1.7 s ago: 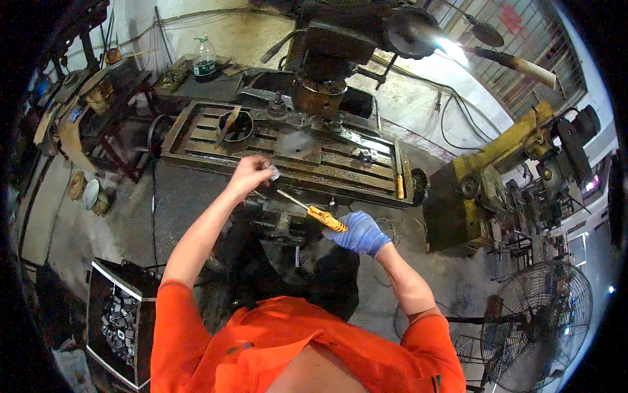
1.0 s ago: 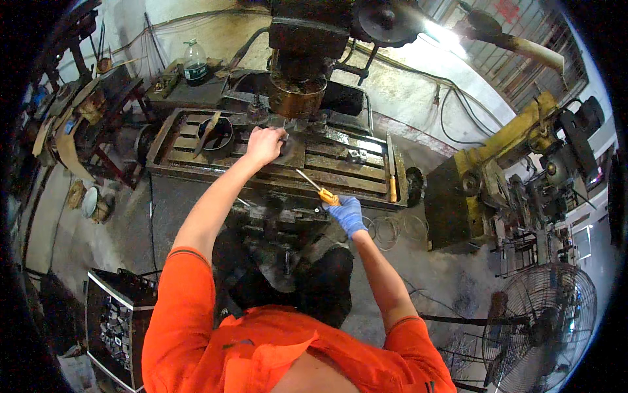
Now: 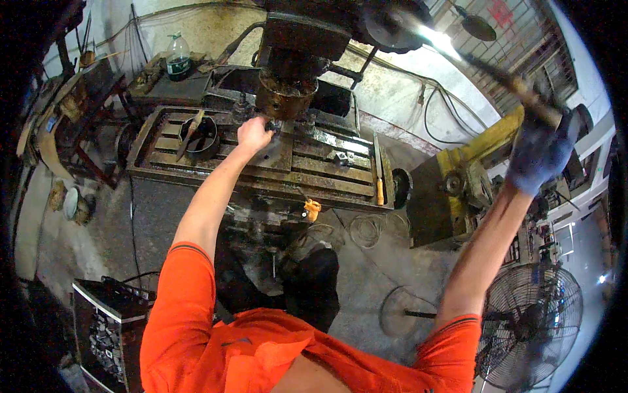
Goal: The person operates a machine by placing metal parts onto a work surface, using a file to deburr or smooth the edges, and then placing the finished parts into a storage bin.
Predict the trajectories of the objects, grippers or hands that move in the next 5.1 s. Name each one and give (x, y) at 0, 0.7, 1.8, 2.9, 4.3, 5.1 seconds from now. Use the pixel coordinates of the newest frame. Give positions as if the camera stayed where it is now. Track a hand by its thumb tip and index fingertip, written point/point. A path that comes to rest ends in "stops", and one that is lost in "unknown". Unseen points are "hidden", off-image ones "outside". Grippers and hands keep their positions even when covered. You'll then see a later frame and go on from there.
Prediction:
yellow air blow gun: (311, 207) (311, 207) (311, 207) (311, 207) (311, 207) (291, 217)
long machine feed lever: (505, 82) (462, 126) (443, 132) (499, 138) (521, 65) (521, 65)
left hand: (271, 133)/(265, 123) (276, 137)/(270, 130) (125, 191)/(124, 194) (105, 318)/(104, 317) (106, 321)/(97, 316) (67, 302)/(70, 295)
right hand: (571, 122)/(562, 94) (500, 185)/(482, 181) (466, 187)/(452, 190) (511, 154)/(512, 141) (322, 220)/(322, 219) (289, 240)/(302, 218)

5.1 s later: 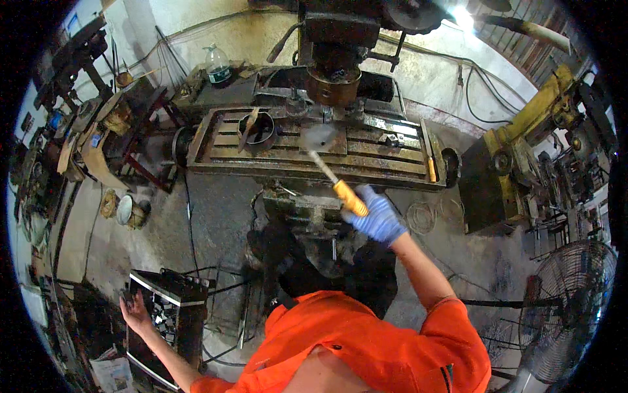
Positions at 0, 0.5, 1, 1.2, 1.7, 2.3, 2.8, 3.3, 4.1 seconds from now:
yellow air blow gun: (345, 194) (347, 140) (310, 217) (311, 220) (316, 225) (379, 172) (367, 189) stops
small square metal part: (127, 297) (163, 201) (229, 183) (239, 191) (252, 196) (320, 142) (320, 124) (324, 115) (325, 115)
left hand: (121, 300)/(124, 293) (162, 212)/(164, 204) (230, 191)/(233, 181) (233, 190)/(240, 184) (242, 190)/(250, 190) (319, 149)/(318, 137) (318, 130)/(319, 124) (323, 125)/(322, 118) (328, 122)/(315, 118)
right hand: (345, 215)/(355, 195) (346, 153)/(362, 155) (318, 234)/(327, 221) (320, 238)/(341, 230) (324, 243)/(345, 234) (372, 184)/(371, 180) (378, 200)/(383, 197) (430, 177)/(431, 173) unknown

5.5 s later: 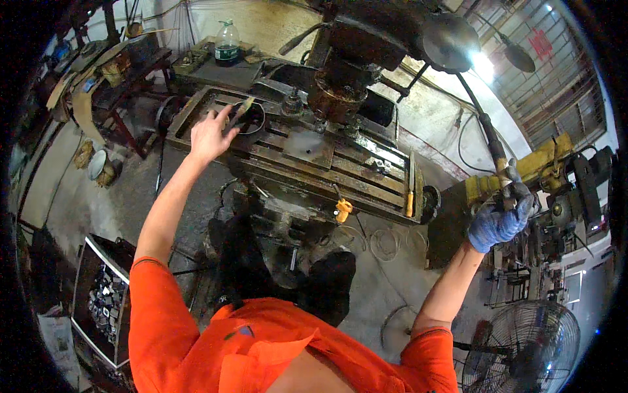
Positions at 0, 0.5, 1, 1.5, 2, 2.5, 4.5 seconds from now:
long machine feed lever: (491, 136) (494, 135) (494, 135) (491, 138) (485, 138) (476, 141) (537, 106)
wooden-handled oil brush: (238, 114) (239, 121) (220, 128) (283, 123) (300, 124) (251, 109) (238, 117)
left hand: (233, 128)/(230, 105) (227, 127)/(229, 125) (201, 136)/(205, 127) (270, 126)/(270, 125) (297, 126)/(296, 123) (238, 121)/(237, 116) (113, 275)/(106, 273)
right hand: (523, 194)/(509, 184) (528, 191)/(516, 177) (527, 194)/(515, 177) (520, 191)/(509, 174) (501, 190)/(503, 190) (504, 206)/(487, 196) (583, 142)/(579, 126)

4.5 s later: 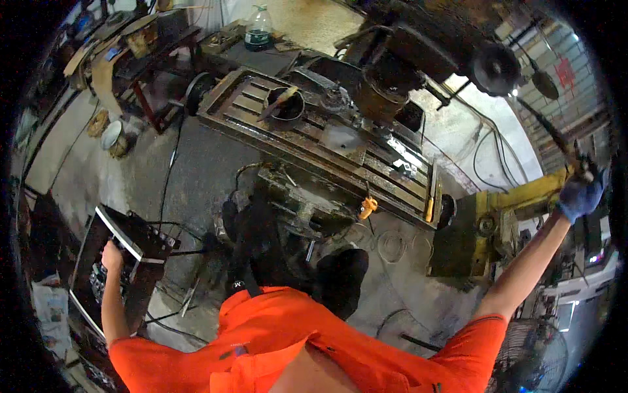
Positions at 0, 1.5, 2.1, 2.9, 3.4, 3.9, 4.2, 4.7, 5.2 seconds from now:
yellow air blow gun: (368, 206) (365, 166) (376, 205) (364, 204) (368, 207) stops
long machine feed lever: (557, 138) (566, 127) (566, 127) (566, 127) (566, 127) (522, 161) (516, 161) (513, 162) (510, 173)
small square metal part: hidden (141, 180) (293, 155) (353, 126) (352, 120) (354, 122) (351, 122) (351, 123) hidden
left hand: (120, 247)/(113, 244) (136, 160)/(136, 169) (288, 153)/(287, 151) (348, 132)/(349, 126) (347, 126)/(341, 115) (350, 127)/(341, 120) (350, 127)/(338, 120) (341, 130)/(339, 119) (203, 161)/(202, 143)
right hand: (592, 176)/(591, 161) (363, 179)/(375, 185) (368, 225)/(381, 231) (360, 210)/(365, 208) (536, 172)/(540, 161) (544, 208)/(542, 197) (533, 213)/(527, 206) (531, 213)/(522, 206) (511, 208)/(516, 204)

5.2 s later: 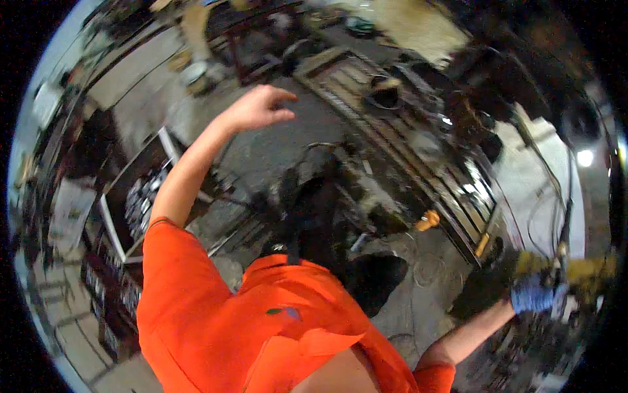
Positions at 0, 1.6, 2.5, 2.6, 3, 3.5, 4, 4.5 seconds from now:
yellow air blow gun: (428, 220) (428, 220) (428, 220) (428, 220) (425, 213) (446, 163) (427, 213) (431, 211)
long machine feed lever: (564, 234) (576, 224) hidden hidden hidden hidden hidden hidden
small square metal part: hidden (153, 130) (282, 107) (282, 108) (286, 110) (297, 121) (395, 153) (433, 134)
left hand: (290, 116)/(293, 100) (144, 127)/(150, 127) (276, 97)/(273, 96) (276, 100)/(271, 99) (277, 103)/(272, 103) (289, 110)/(291, 110) (388, 149)/(387, 150) (421, 137)/(425, 132)
right hand: (554, 267)/(560, 266) (572, 273)/(571, 266) (531, 248)/(532, 240) (447, 240)/(444, 239) (411, 215)/(418, 215) (441, 179)/(443, 183) (418, 232)/(424, 240) (424, 214)/(427, 210)

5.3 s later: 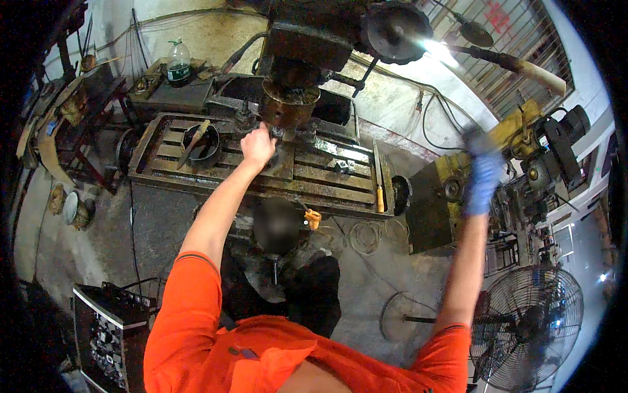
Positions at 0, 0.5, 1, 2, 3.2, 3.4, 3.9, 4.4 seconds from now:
long machine feed lever: (510, 63) (463, 115) (466, 115) (454, 124) (445, 128) (441, 131) (433, 134) (444, 131)
wooden-handled oil brush: (194, 142) (194, 142) (194, 142) (194, 142) (262, 142) (261, 147) (261, 152) (266, 151)
left hand: (274, 140)/(262, 129) (273, 141)/(262, 135) (274, 140)/(264, 136) (189, 156)/(183, 130) (253, 148)/(253, 142) (246, 153)/(249, 149) (246, 159)/(250, 155) (247, 158)/(250, 152)
right hand: (468, 144)/(473, 140) (513, 169)/(499, 159) (508, 164)/(499, 151) (494, 179)/(478, 168) (481, 189)/(464, 181) (477, 186)/(458, 176) (460, 190)/(448, 171) (472, 179)/(462, 171)

